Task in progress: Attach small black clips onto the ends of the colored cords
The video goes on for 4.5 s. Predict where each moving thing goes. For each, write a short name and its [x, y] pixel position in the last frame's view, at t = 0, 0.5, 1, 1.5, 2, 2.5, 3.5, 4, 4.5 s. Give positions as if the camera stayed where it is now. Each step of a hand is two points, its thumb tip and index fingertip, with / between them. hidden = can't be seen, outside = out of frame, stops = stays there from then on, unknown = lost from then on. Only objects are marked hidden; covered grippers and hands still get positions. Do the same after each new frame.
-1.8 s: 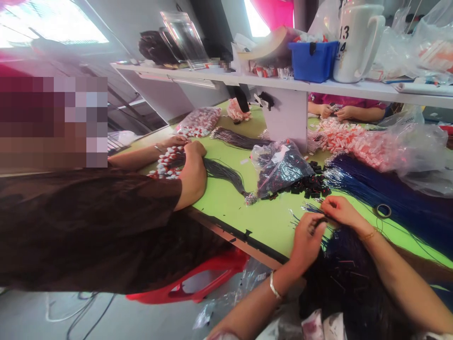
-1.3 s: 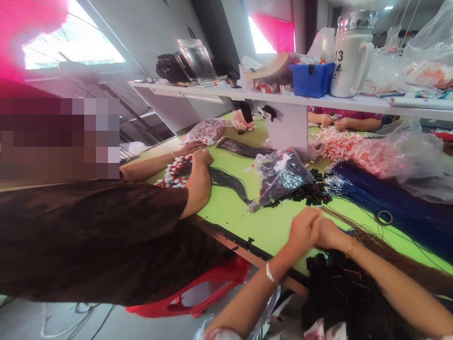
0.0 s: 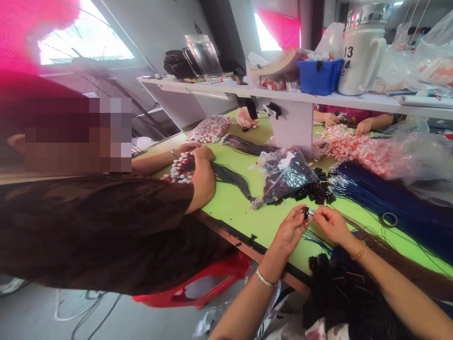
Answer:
small black clip: [305, 212] [307, 215] [308, 218] [303, 221] [304, 223] [310, 219] [310, 223] stops
blue cord: [334, 241] [336, 243] [335, 244] [331, 248] [332, 251] hidden hidden [332, 251] [333, 250]
left hand: [306, 216]/[304, 207] [308, 219]/[306, 209] [310, 220]/[307, 214] [306, 224]/[303, 216] [306, 221]/[304, 217] [309, 218]/[309, 213] [312, 220]/[310, 219] stops
right hand: [314, 214]/[315, 222] [316, 219]/[319, 229] [314, 220]/[318, 229] [326, 209]/[326, 215] [327, 216]/[327, 217] [317, 219]/[317, 222] [316, 224]/[316, 227] [336, 206]/[334, 208] [334, 204]/[333, 207]

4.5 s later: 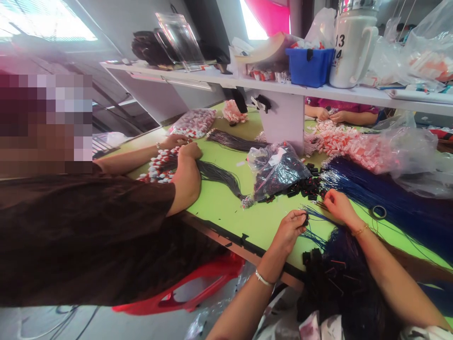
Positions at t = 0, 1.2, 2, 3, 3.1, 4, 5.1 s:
brown cord: [375, 232] [370, 243] [370, 244] hidden hidden hidden hidden
left hand: [308, 217]/[305, 214] [311, 213]/[309, 211] [313, 214]/[310, 213] [360, 280]/[369, 264] [316, 214]/[320, 211] unknown
right hand: [327, 200]/[326, 203] [320, 215]/[319, 217] [319, 217]/[317, 219] [308, 232]/[309, 235] [308, 230]/[308, 233] [309, 208]/[310, 211] [311, 217]/[313, 222]

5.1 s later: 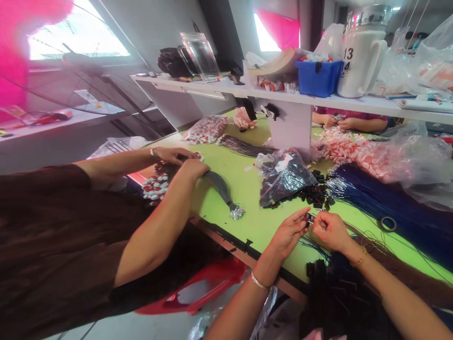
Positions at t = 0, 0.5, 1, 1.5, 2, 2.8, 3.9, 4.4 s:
small black clip: [309, 218] [308, 222] [302, 229] [303, 228] [304, 226] [309, 227] stops
blue cord: [335, 249] [333, 251] [330, 254] stops
left hand: [309, 224]/[310, 209] [311, 227]/[310, 215] [305, 234]/[305, 223] [306, 229]/[306, 221] [307, 226]/[305, 220] [309, 226]/[309, 219] [313, 229]/[310, 224] [312, 229]/[310, 224]
right hand: [317, 226]/[319, 231] [314, 227]/[315, 233] [326, 220]/[326, 222] [324, 223]/[324, 223] [318, 219]/[319, 222] [318, 229]/[317, 231] [318, 230]/[316, 233] [335, 213]/[334, 215]

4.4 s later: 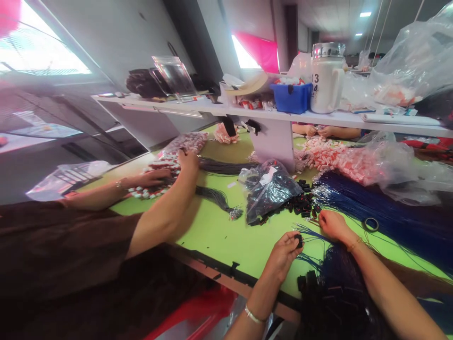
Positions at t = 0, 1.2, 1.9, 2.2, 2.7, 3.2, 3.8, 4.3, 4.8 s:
small black clip: hidden hidden hidden hidden hidden hidden hidden [295, 205] [276, 222]
left hand: [301, 240]/[298, 234] [305, 234]/[303, 230] [304, 234]/[303, 230] [304, 235]/[303, 230] [307, 235]/[305, 232] [336, 261]/[339, 249] [295, 215]/[298, 208] [294, 215]/[297, 206] [279, 224]/[280, 224]
right hand: [323, 219]/[322, 222] [320, 215]/[320, 219] [312, 234]/[313, 235] [312, 233]/[313, 236] [312, 234]/[312, 237] [310, 230]/[312, 234] [304, 249]/[302, 251] [305, 248]/[304, 252] [300, 237]/[301, 239]

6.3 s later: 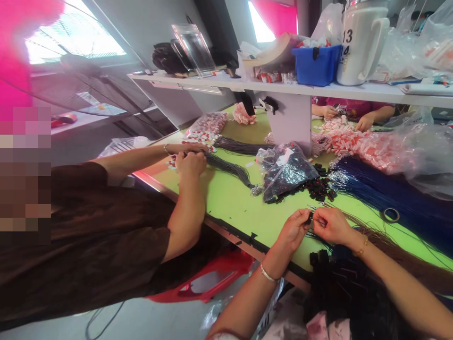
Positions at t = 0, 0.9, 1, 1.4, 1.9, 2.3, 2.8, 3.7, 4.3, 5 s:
right hand: [317, 223]/[318, 226] [328, 215]/[327, 216] [328, 214]/[327, 216] [323, 211]/[322, 212] [319, 216]/[321, 219] [319, 218]/[321, 221] [319, 217]/[320, 222] [338, 205]/[336, 207] [338, 207]/[337, 209] [337, 200]/[336, 203]

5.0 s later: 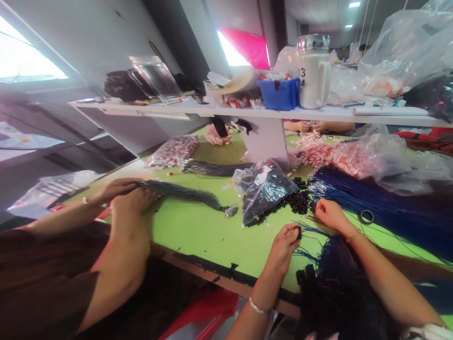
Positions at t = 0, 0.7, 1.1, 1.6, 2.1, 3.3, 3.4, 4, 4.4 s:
small black clip: hidden hidden hidden hidden hidden hidden hidden [297, 206] [284, 219]
left hand: [300, 229]/[298, 226] [299, 227]/[299, 222] [301, 226]/[300, 223] [302, 227]/[301, 225] [303, 227]/[301, 225] [343, 262]/[348, 250] [376, 300]/[378, 279] [298, 208]/[301, 206] [282, 220]/[291, 213]
right hand: [318, 210]/[318, 213] [310, 228]/[311, 229] [309, 229]/[309, 230] [308, 229]/[308, 231] [309, 229]/[310, 233] [306, 227]/[308, 231] [303, 237]/[306, 241] [302, 241]/[303, 244] [304, 237]/[304, 239]

